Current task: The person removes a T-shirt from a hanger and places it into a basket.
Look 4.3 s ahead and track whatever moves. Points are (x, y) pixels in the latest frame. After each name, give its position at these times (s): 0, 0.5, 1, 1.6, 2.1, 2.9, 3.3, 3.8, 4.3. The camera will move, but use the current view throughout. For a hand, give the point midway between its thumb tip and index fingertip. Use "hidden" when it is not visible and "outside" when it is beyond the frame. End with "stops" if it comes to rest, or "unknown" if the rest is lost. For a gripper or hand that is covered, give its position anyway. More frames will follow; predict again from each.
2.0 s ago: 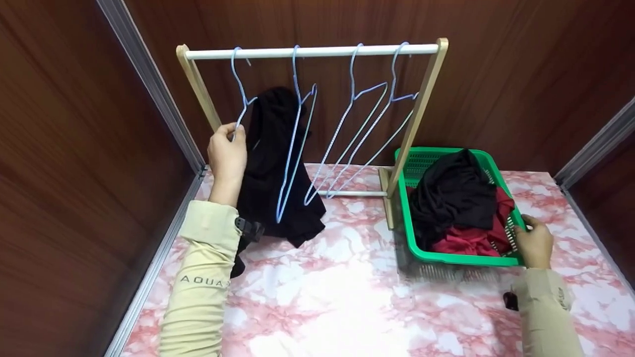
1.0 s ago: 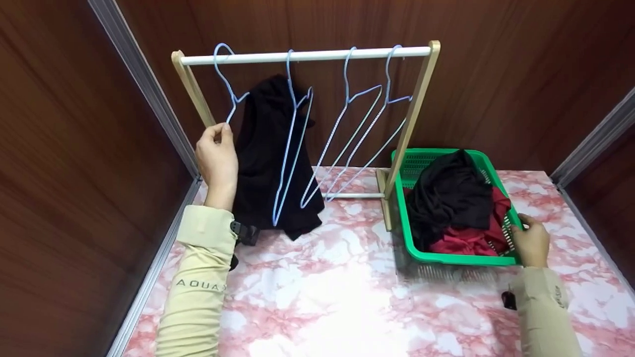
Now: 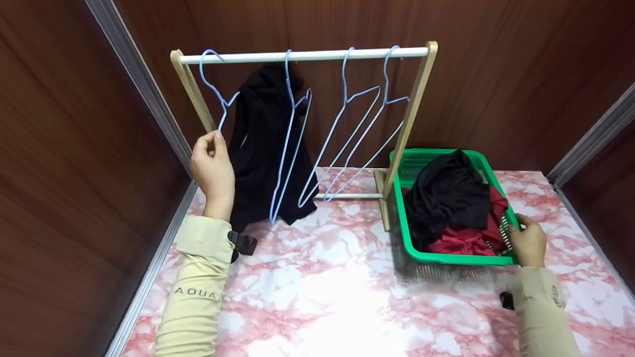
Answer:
black printed T-shirt: (266, 151) (267, 159) (270, 174) (282, 186) (292, 189) (293, 188) (294, 189) (294, 191) (295, 194)
light blue wire hanger: (225, 119) (228, 138) (235, 160) (255, 176) (270, 185) (272, 187) (274, 187) (279, 190) (283, 192)
left hand: (225, 131) (227, 151) (235, 170) (250, 183) (265, 191) (272, 190) (273, 190) (278, 193) (280, 194)
right hand: (518, 216) (518, 216) (518, 216) (518, 216) (518, 216) (516, 216) (517, 195) (458, 180) (396, 180)

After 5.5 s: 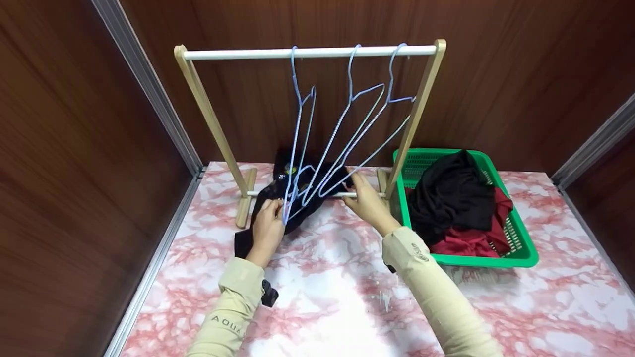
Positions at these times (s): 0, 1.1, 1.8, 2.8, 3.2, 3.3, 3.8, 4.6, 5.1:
black printed T-shirt: (296, 193) (292, 196) (292, 196) (301, 197) (303, 203) stops
left hand: (291, 203) (297, 209) (297, 211) (311, 204) (304, 202) (301, 202) (290, 201) (274, 195) (278, 201)
right hand: (350, 179) (333, 187) (328, 195) (326, 191) (337, 183) (343, 179) (359, 176) (365, 179) (364, 186)

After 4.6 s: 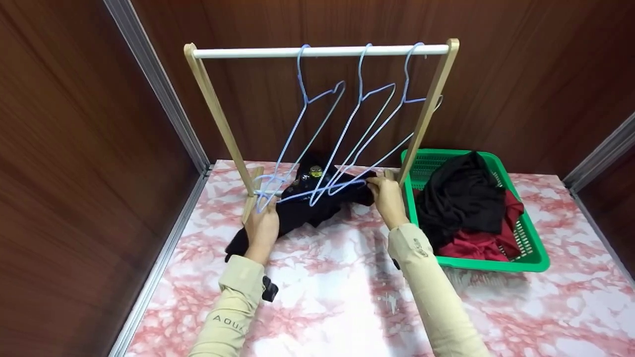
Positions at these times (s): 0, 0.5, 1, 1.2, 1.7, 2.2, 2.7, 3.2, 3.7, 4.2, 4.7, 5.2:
black printed T-shirt: (309, 200) (311, 202) (311, 204) (312, 203) (312, 202) (313, 202) (313, 204) (307, 214) (314, 217) (315, 221) stops
light blue wire hanger: (293, 195) (297, 197) (300, 191) (302, 189) (303, 185) (304, 184) (303, 184) (291, 176) (285, 174) (283, 179) (277, 177) (277, 179)
left hand: (280, 195) (285, 201) (292, 199) (294, 197) (296, 194) (297, 195) (296, 195) (288, 192) (290, 185) (302, 194) (301, 190) (294, 190)
right hand: (372, 179) (371, 187) (352, 199) (343, 203) (334, 205) (335, 207) (335, 208) (323, 208) (301, 220) (308, 220) (311, 230) (317, 244)

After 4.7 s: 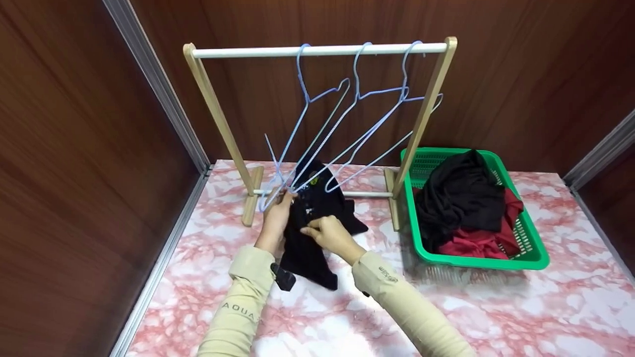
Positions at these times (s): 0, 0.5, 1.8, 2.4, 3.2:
black printed T-shirt: (316, 222) (317, 222) (319, 227) (317, 227) (377, 192)
light blue wire hanger: (277, 177) (276, 178) (257, 185) (252, 187) hidden
left hand: (300, 189) (293, 189) (261, 188) (254, 190) unknown
right hand: (310, 229) (317, 242) (340, 230) (339, 236) (413, 172)

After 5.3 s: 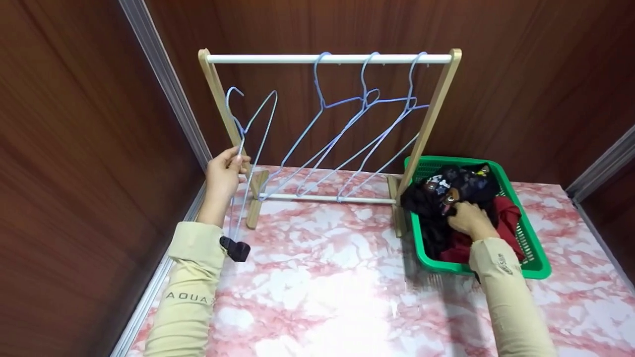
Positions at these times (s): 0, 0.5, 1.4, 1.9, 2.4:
light blue wire hanger: (249, 151) (250, 153) (265, 114) (265, 115) (269, 122)
left hand: (246, 148) (247, 150) (261, 112) (261, 109) (263, 117)
right hand: (455, 209) (437, 202) (462, 191) (487, 182) (489, 183)

